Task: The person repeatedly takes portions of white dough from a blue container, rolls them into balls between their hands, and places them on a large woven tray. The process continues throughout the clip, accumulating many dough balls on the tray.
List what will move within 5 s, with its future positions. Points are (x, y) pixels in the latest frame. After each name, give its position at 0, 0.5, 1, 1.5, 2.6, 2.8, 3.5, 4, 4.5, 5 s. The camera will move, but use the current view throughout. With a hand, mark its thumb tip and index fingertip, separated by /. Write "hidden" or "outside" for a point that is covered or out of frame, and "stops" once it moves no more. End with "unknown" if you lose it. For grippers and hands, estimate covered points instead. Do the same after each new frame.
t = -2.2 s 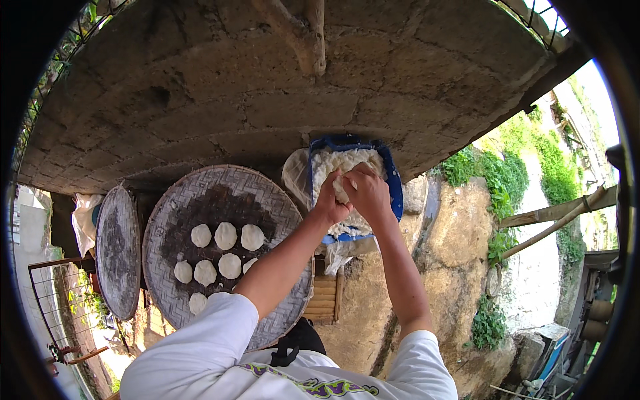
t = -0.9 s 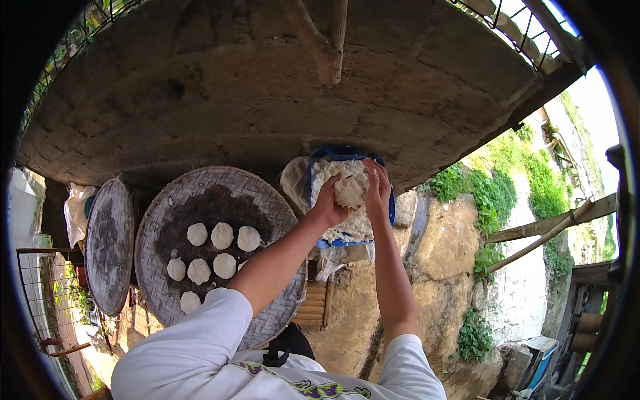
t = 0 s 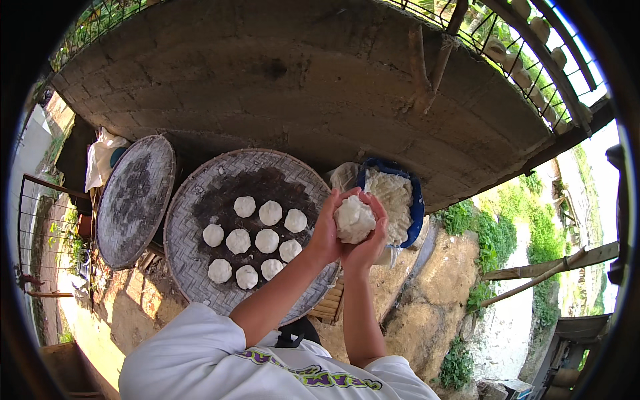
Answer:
white dough ball: (354, 220) (252, 263) (226, 292) (204, 286) (174, 261) (149, 261) (149, 255) (194, 246) (221, 206) (217, 206)
left hand: (334, 191)/(361, 191) (245, 220)/(281, 218) (213, 254)/(241, 251) (180, 251)/(199, 237) (146, 230)/(168, 226) (142, 227)/(167, 225) (152, 221)/(174, 223) (193, 231)/(201, 231) (218, 200)/(213, 190) (211, 218)/(209, 203)
right hand: (395, 216)/(381, 197) (268, 279)/(279, 240) (235, 279)/(238, 259) (231, 281)/(215, 262) (189, 259)/(187, 243) (159, 255)/(162, 237) (152, 248)/(158, 229) (200, 234)/(206, 232) (238, 209)/(240, 209) (366, 273)/(366, 269)

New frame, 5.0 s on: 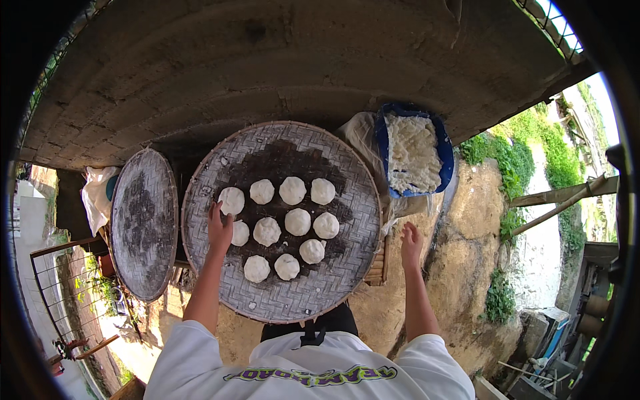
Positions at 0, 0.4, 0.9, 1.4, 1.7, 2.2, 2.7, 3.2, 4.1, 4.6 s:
white dough ball: hidden hidden (384, 155) (399, 158) (385, 166) (393, 160) (407, 169) (336, 239) (255, 301) (258, 277)
left hand: (229, 215)/(221, 201) (236, 309)/(227, 303) (287, 262)/(285, 258) (399, 138)/(405, 141) (389, 147)/(393, 151) (391, 142)/(398, 144) (406, 164)/(396, 145) (293, 235)/(321, 217) (208, 292)/(239, 273) (192, 284)/(222, 255)
right hand: (407, 227)/(406, 223) (391, 132)/(397, 139) (390, 138)/(386, 141) (411, 149)/(410, 145) (402, 139)/(403, 133) (408, 152)/(407, 141) (429, 164)/(416, 155) (364, 236)/(344, 218) (245, 329)/(244, 295) (258, 292)/(242, 270)

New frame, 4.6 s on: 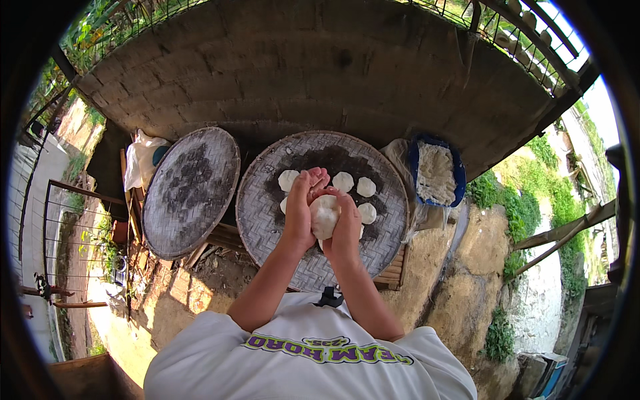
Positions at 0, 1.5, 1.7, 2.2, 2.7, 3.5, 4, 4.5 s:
white dough ball: (324, 216) (361, 167) stops
white dough ball: hidden hidden hidden hidden (433, 174) (400, 191) (436, 165) (429, 157)
left hand: (297, 179)/(319, 173) (298, 236)/(295, 234) (308, 240)/(305, 238) (315, 237)/(314, 239) (385, 190)/(386, 192) (396, 178)/(400, 179) (425, 155)/(434, 159) (431, 148)/(429, 150)
right hand: (342, 200)/(328, 189) (390, 171)/(392, 161) (424, 156)/(423, 149) (421, 176)/(423, 173) (438, 164)/(432, 165) (409, 177)/(411, 174) (438, 162)/(441, 155) (446, 153)/(436, 149)

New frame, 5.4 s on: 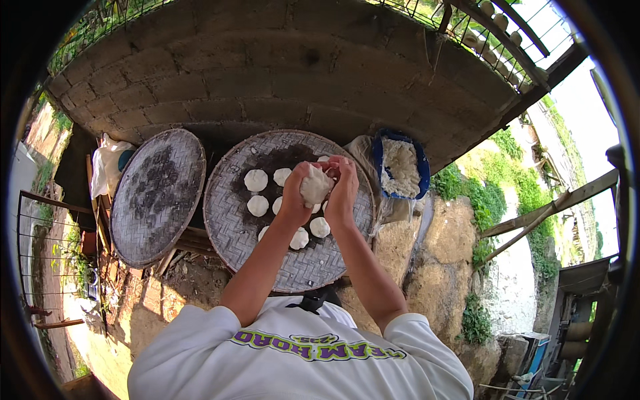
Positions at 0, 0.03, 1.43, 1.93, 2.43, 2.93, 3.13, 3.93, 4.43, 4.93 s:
white dough ball: (316, 186) (316, 184) (307, 217) (302, 224) (307, 220) (308, 200) (310, 208) (305, 211) (296, 200) (306, 164)
left hand: (304, 167)/(317, 167) (309, 168)/(319, 167) (285, 188)/(303, 178) (288, 185)/(315, 187) (289, 181)/(313, 189) (286, 170)/(308, 174) (301, 166)/(320, 170) (293, 178)/(316, 178) (287, 184)/(298, 186) (304, 157)/(298, 158)
right hand: (332, 162)/(325, 156) (338, 164)/(326, 158) (329, 204)/(314, 192) (326, 210)/(316, 196) (326, 203)/(317, 191) (335, 196)/(324, 184) (331, 195)/(325, 178) (333, 204)/(330, 181) (319, 191)/(307, 187) (316, 152)/(303, 159)

